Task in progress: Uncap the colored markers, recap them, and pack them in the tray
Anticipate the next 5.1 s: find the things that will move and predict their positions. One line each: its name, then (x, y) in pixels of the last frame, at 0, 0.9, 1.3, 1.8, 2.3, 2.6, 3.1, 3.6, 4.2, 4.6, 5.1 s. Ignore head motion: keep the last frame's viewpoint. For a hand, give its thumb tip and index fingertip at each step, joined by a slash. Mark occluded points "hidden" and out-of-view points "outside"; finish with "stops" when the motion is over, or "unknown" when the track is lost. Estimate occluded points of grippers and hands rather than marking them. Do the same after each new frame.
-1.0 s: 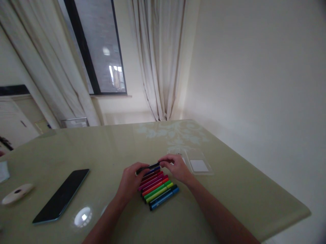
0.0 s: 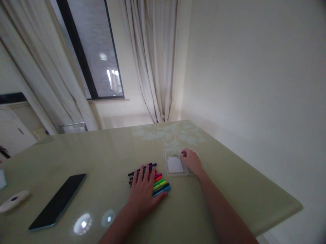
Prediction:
clear plastic marker tray: (184, 165) (171, 171) (169, 171) (172, 171) (175, 172) stops
light blue marker: (160, 194) (144, 189) (145, 190) (145, 190) (139, 185) (138, 186) (140, 185) (142, 184) (154, 182) (164, 166) (159, 173)
dark green marker: (159, 190) (145, 186) (145, 186) (146, 186) (140, 182) (139, 183) hidden hidden hidden (131, 187) (131, 187)
yellow marker: (159, 186) (146, 182) (146, 182) (148, 182) (141, 179) hidden hidden hidden hidden (133, 183) (133, 183)
bright green marker: (158, 182) (147, 178) (147, 179) (148, 179) (142, 176) hidden hidden hidden hidden (133, 180) (133, 180)
orange marker: (158, 178) (147, 175) (147, 175) (148, 175) (143, 172) hidden hidden hidden hidden (134, 176) (134, 176)
navy blue marker: (148, 168) (139, 165) (138, 165) (137, 165) (137, 162) stops
black marker: (141, 169) (138, 163) (137, 163) (136, 162) (136, 160) stops
left hand: (165, 193)/(155, 168) (153, 190)/(145, 163) (154, 191)/(146, 163) (156, 190)/(147, 165) (148, 185)/(145, 167) (144, 186)/(145, 182) (145, 184)/(145, 182) (146, 167)/(148, 165) (148, 165)/(147, 168) (161, 191)/(161, 176) (160, 191)/(163, 177)
right hand: (183, 157)/(181, 154) (169, 162)/(167, 159) (168, 161)/(166, 158) (170, 161)/(169, 158) (173, 163)/(171, 159) (174, 162)/(172, 159) (173, 162)/(171, 160) (163, 158)/(162, 161) (149, 176)/(150, 170) (163, 160)/(164, 158) (159, 168)/(160, 164)

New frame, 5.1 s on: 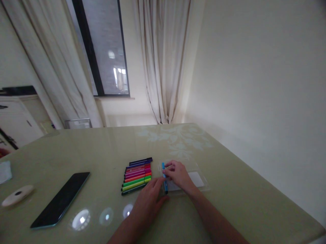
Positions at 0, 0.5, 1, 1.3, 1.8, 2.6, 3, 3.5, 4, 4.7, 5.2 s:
dark green marker: (134, 190) (134, 190) (144, 187) (148, 186) (132, 194) stops
yellow marker: (136, 185) (136, 185) (136, 185) (136, 185) (149, 181) (164, 165) (167, 176) (167, 178) stops
bright green marker: (137, 182) (137, 182) (137, 182) (137, 182) (137, 182) (137, 182) (137, 182) (137, 182) (149, 172) (162, 167) (173, 173)
left hand: (164, 196)/(167, 181) (165, 194)/(168, 188) (146, 184)/(145, 184) (149, 184)/(148, 185) (145, 180)/(145, 181) (160, 178)/(160, 178) (166, 195)/(171, 189) (162, 187)/(166, 188) (149, 174)/(149, 175) (157, 177)/(156, 174) (164, 197)/(169, 182)
right hand: (163, 171)/(164, 167) (163, 172)/(163, 175) (165, 165)/(164, 168) (164, 166)/(163, 168) (162, 166)/(162, 169) (166, 160)/(165, 159) (166, 169)/(165, 168) (166, 171)/(167, 173) (163, 165)/(163, 165) (166, 160)/(165, 157) (170, 163)/(169, 165)

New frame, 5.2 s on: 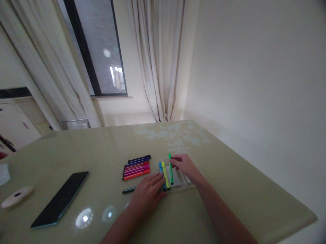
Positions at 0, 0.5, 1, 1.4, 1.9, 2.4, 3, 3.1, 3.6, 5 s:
bright green marker: (171, 169) (169, 175) stops
orange marker: (137, 176) (137, 176) (137, 176) (146, 170) (162, 164) (159, 168) (174, 170) (172, 171) (172, 175) (173, 177)
magenta marker: (137, 173) (137, 173) (137, 173) (137, 173) (137, 173) (137, 173) (137, 173) (137, 173) (137, 173) (145, 171)
left hand: (163, 193)/(168, 178) (161, 192)/(170, 180) (160, 185)/(165, 176) (145, 170)/(145, 172) (159, 176)/(161, 174) (154, 174)/(154, 172) (167, 194)/(175, 184) (167, 193)/(174, 184) (165, 196)/(177, 185) (144, 173)/(147, 171)
right hand: (169, 160)/(168, 162) (167, 167)/(167, 166) (168, 168)/(168, 168) (162, 164)/(162, 165) (163, 158)/(162, 161) (162, 161)/(160, 159) (171, 159)/(169, 161) (169, 162)/(168, 162) (171, 167)/(171, 165) (161, 165)/(160, 165)

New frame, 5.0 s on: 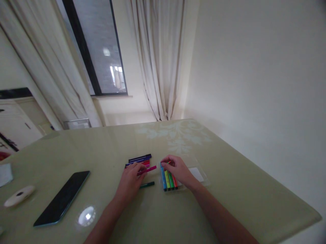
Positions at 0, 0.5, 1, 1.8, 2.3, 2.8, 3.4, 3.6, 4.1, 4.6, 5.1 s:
dark green marker: (143, 186) (143, 184) (136, 179) stops
pink marker: (136, 169) (136, 169) (140, 169) (152, 195) (155, 178) (162, 166) (180, 161) (175, 172) stops
left hand: (145, 172)/(148, 170) (150, 183)/(148, 183) (132, 167)/(134, 168) (146, 170)/(147, 172) (158, 179)/(152, 183) (159, 173)/(160, 172) (169, 197)/(176, 180) (168, 196)/(176, 182) (167, 193)/(178, 184) (169, 193)/(179, 183) (158, 179)/(164, 174)
right hand: (161, 164)/(161, 164) (164, 161)/(164, 163) (165, 159)/(165, 161) (162, 164)/(161, 165) (163, 161)/(162, 162) (166, 160)/(166, 155) (177, 152)/(175, 150) (173, 162)/(172, 161) (175, 164)/(173, 163) (177, 167)/(172, 167) (172, 167)/(172, 166)

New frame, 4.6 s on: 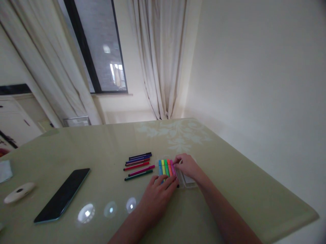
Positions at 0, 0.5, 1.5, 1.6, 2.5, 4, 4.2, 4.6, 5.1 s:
clear plastic marker tray: (180, 174) (179, 174) (179, 174) (179, 174) (179, 174) (179, 174) (179, 173) (178, 174) (175, 178)
light blue marker: (161, 171) (161, 171) (161, 171) (161, 171) (161, 171) (161, 171) (161, 171) (163, 172) (159, 180)
dark green marker: (139, 176) (139, 176) (139, 176) (139, 176) (139, 176) (139, 176) (139, 176) (139, 176) (144, 167)
yellow marker: (164, 170) (164, 170) (164, 170) (164, 170) (164, 170) (164, 170) (164, 170) (168, 171) (163, 179)
bright green marker: (168, 171) (168, 171) (168, 171) (168, 171) (168, 171) (168, 171) (168, 171) (171, 171) (166, 178)
orange marker: (171, 171) (171, 171) (171, 171) (171, 171) (171, 171) (171, 171) (171, 171) (175, 171) (171, 178)
red marker: (137, 166) (137, 166) (156, 166) (153, 170) (156, 179) (176, 168) (177, 169) (176, 169) (174, 177)
left hand: (169, 191)/(179, 181) (159, 177)/(164, 172) (151, 171)/(146, 176) (148, 173)/(144, 179) (154, 185)/(149, 184) (175, 193)/(183, 182) (173, 191)/(183, 182) (173, 189)/(181, 183) (142, 166)/(144, 165)
right hand: (177, 165)/(173, 166) (172, 166)/(172, 165) (169, 155)/(169, 154) (172, 154)/(172, 153) (165, 160)/(164, 161) (176, 165)/(174, 164) (174, 163)/(175, 161) (174, 163)/(175, 162) (173, 164)/(172, 165)

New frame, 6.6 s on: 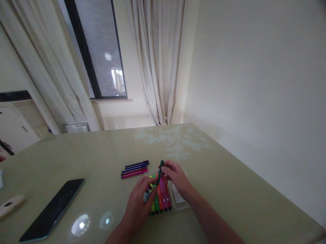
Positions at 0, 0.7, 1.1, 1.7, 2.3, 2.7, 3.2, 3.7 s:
clear plastic marker tray: (170, 192) (170, 192) (170, 192) (170, 192) (170, 192) (170, 192) (163, 192) (163, 193)
light blue marker: (149, 192) (149, 192) (149, 192) (149, 192) (149, 192) (149, 192) (139, 189) (141, 212)
dark green marker: (159, 174) (172, 190) (173, 190) (172, 191) (172, 191) (172, 191) (166, 190) (166, 190)
yellow marker: (151, 183) (151, 183) (151, 183) (151, 183) (151, 183) (151, 183) (143, 185) (145, 205)
bright green marker: (156, 200) (156, 200) (156, 200) (156, 200) (156, 200) (156, 200) (146, 183) (148, 198)
orange marker: (160, 196) (160, 196) (160, 196) (160, 196) (160, 196) (160, 196) (149, 182) (152, 195)
magenta marker: (134, 174) (134, 174) (134, 174) (139, 173) (148, 173) (172, 175) (169, 188) (169, 189)
pink marker: (164, 194) (164, 194) (164, 194) (164, 194) (164, 194) (164, 194) (153, 181) (156, 195)
red marker: (168, 194) (168, 194) (168, 194) (168, 194) (168, 194) (168, 194) (156, 180) (160, 193)
left hand: (156, 188)/(159, 181) (167, 211)/(177, 198) (170, 210)/(179, 199) (134, 177)/(138, 173) (144, 175)/(145, 176) (167, 204)/(169, 188) (166, 211)/(173, 191) (144, 181)/(149, 173)
right hand: (162, 167)/(161, 168) (170, 179)/(170, 178) (171, 179)/(174, 179) (170, 174)/(173, 177) (160, 172)/(159, 173) (170, 165)/(170, 167) (166, 179)/(168, 178) (169, 178)/(169, 180)

